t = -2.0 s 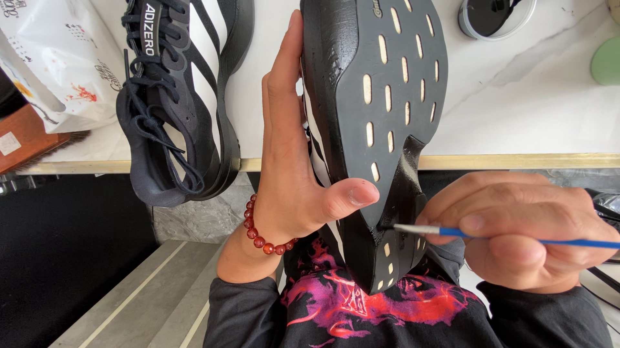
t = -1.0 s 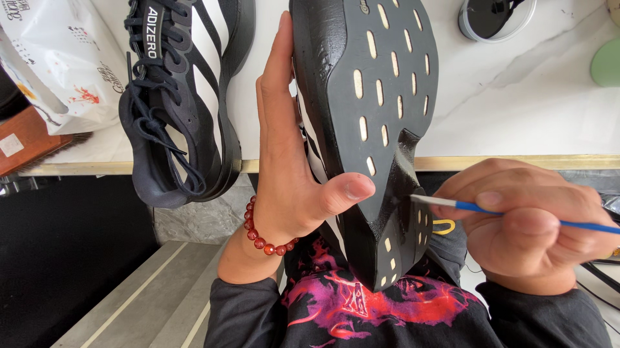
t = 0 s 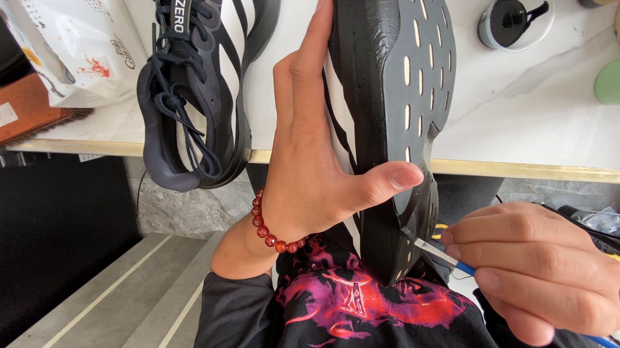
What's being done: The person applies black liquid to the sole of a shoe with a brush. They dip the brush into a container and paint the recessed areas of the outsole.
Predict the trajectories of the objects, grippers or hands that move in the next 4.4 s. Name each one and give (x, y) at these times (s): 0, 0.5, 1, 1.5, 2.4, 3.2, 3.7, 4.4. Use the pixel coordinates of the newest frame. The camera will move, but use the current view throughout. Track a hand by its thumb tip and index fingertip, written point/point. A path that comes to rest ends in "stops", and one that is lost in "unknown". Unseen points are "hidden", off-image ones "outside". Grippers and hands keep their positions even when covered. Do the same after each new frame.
black running shoe with white stripes and gray outsole: (387, 118) (387, 118) (395, 123) (401, 126) (390, 122) (374, 112) (362, 82) (384, 85)
thin blue-handled paintbrush: (509, 288) (513, 290) (522, 275) (541, 245) (524, 294) (521, 291) (540, 281) (543, 236)
left hand: (411, 192)/(310, 46) (411, 192)/(310, 45) (394, 204)/(305, 49) (382, 205)/(297, 27) (355, 185)/(302, 10) (319, 167)/(311, 56) (289, 119)/(322, 77) (316, 125)/(319, 12)
right hand: (535, 340)/(498, 272) (541, 338)/(507, 270) (560, 306)/(509, 254) (564, 264)/(517, 230) (528, 341)/(483, 264) (495, 327)/(463, 257) (470, 290)/(466, 228) (456, 230)/(449, 178)

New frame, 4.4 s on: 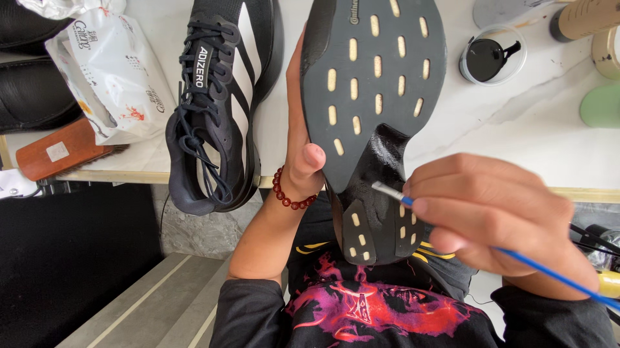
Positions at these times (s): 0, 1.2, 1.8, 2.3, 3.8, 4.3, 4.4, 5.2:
black running shoe with white stripes and gray outsole: (372, 118) (375, 124) (372, 122) (370, 131) (379, 146) stops
thin blue-handled paintbrush: (494, 246) (483, 226) (470, 226) (521, 264) (507, 289) (502, 299) (497, 311) (509, 262)
left hand: (312, 154)/(317, 58) (323, 162)/(315, 42) (330, 164)/(317, 37) (404, 187)/(305, 75) (412, 198)/(316, 87) (416, 200)/(317, 87) (415, 200)/(318, 88) (404, 212)/(318, 94)
right hand: (424, 241)/(421, 198) (459, 222)/(445, 194) (443, 224)/(436, 199) (541, 292)/(518, 241) (497, 293)/(497, 260) (474, 299)/(482, 270) (492, 321)/(483, 279) (531, 284)/(495, 234)

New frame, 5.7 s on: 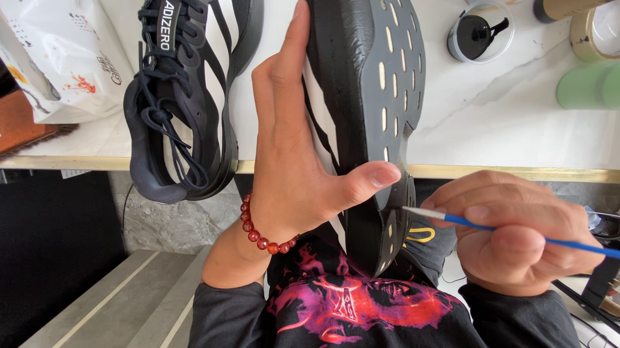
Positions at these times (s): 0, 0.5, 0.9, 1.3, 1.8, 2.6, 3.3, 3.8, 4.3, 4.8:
black running shoe with white stripes and gray outsole: (368, 120) (368, 126) (358, 115) (342, 104) (342, 94) (353, 105) (355, 112) (349, 111) (348, 110) (356, 109)
thin blue-handled paintbrush: (508, 232) (516, 239) (515, 286) (506, 272) (491, 275) (520, 201) (524, 251) (508, 248) (470, 270) (467, 279)
left hand: (391, 191)/(288, 49) (357, 192)/(281, 33) (320, 172)/(280, 16) (284, 149)/(304, 75) (270, 134)/(303, 81) (286, 137)/(322, 66) (290, 138)/(324, 66) (287, 138)/(321, 63) (287, 138)/(321, 63) (289, 144)/(324, 63)
right hand: (537, 249)/(491, 205) (549, 257)/(518, 211) (502, 313)/(468, 248) (457, 294)/(446, 226) (455, 291)/(443, 233) (452, 188)/(447, 148) (436, 227)/(449, 184) (428, 221)/(440, 189) (415, 261)/(426, 215) (421, 283)/(427, 227)

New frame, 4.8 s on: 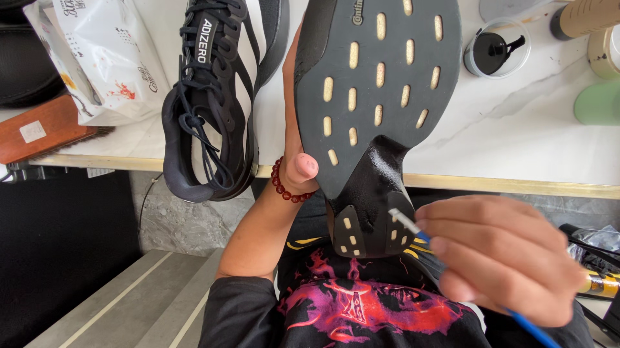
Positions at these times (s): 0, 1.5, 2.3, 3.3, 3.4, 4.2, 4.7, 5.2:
black running shoe with white stripes and gray outsole: (374, 122) (376, 126) (363, 118) (361, 111) (360, 110) (362, 118) (370, 105) (375, 106)
thin blue-handled paintbrush: (477, 282) outside (582, 38) (583, 40) (604, 41) (601, 155) (474, 283) (521, 233)
left hand: (311, 152)/(346, 77) (317, 135)/(331, 21) (302, 111)/(329, 44) (299, 105)/(341, 61) (298, 101)/(349, 70) (307, 132)/(316, 42) (307, 129)/(336, 85) (309, 136)/(335, 79)
right hand: (433, 284)/(441, 234) outside (534, 43)/(544, 48) (542, 43)/(550, 43) (554, 38)/(561, 45) outside/(595, 139) (421, 283)/(437, 242) (431, 220)/(437, 194)

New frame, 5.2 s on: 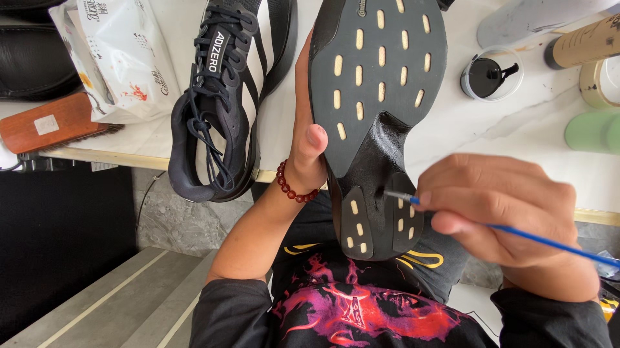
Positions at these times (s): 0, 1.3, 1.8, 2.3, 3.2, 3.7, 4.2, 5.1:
thin blue-handled paintbrush: (502, 228) (446, 281) (442, 282) (444, 286) (463, 293) (499, 232) (506, 246) (505, 206)
left hand: (310, 138)/(337, 88) (320, 149)/(322, 42) (317, 146)/(320, 43) (315, 143)/(317, 47) (317, 151)/(317, 50) (316, 141)/(327, 66) (311, 137)/(344, 86) (318, 138)/(340, 64)
right hand: (420, 214)/(427, 192) (403, 298)/(416, 248) (401, 300)/(418, 252) (404, 305)/(420, 255) (409, 293)/(424, 257) (432, 209)/(434, 183) (425, 244)/(432, 215) (451, 184)/(456, 175)

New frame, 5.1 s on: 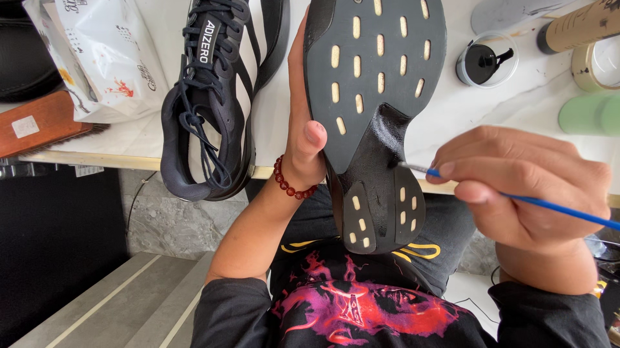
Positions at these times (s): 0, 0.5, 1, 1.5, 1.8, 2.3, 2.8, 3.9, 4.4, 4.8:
black running shoe with white stripes and gray outsole: (372, 108) (374, 111) (369, 107) (368, 105) (369, 102) (368, 99) (365, 99) (363, 105) (356, 105) (327, 116)
thin blue-handled paintbrush: (508, 195) (507, 244) (496, 262) (474, 274) (508, 249) (508, 278) (518, 283) (516, 276) (555, 170) outside
left hand: (311, 131)/(330, 53) (307, 136)/(324, 77) (312, 136)/(305, 21) (315, 132)/(306, 33) (318, 125)/(306, 30) (315, 118)/(301, 32) (310, 118)/(303, 35) (310, 127)/(305, 39) (296, 125)/(303, 61) (299, 171)/(314, 134)
right hand: (451, 175)/(455, 165) (454, 240)/(457, 205) (424, 237)/(447, 202) (418, 272)/(435, 235) (455, 262)/(457, 217) (453, 278)/(460, 230) (458, 286)/(465, 238) (459, 284)/(459, 251) (585, 158)/(544, 146) (582, 59)/(569, 70)

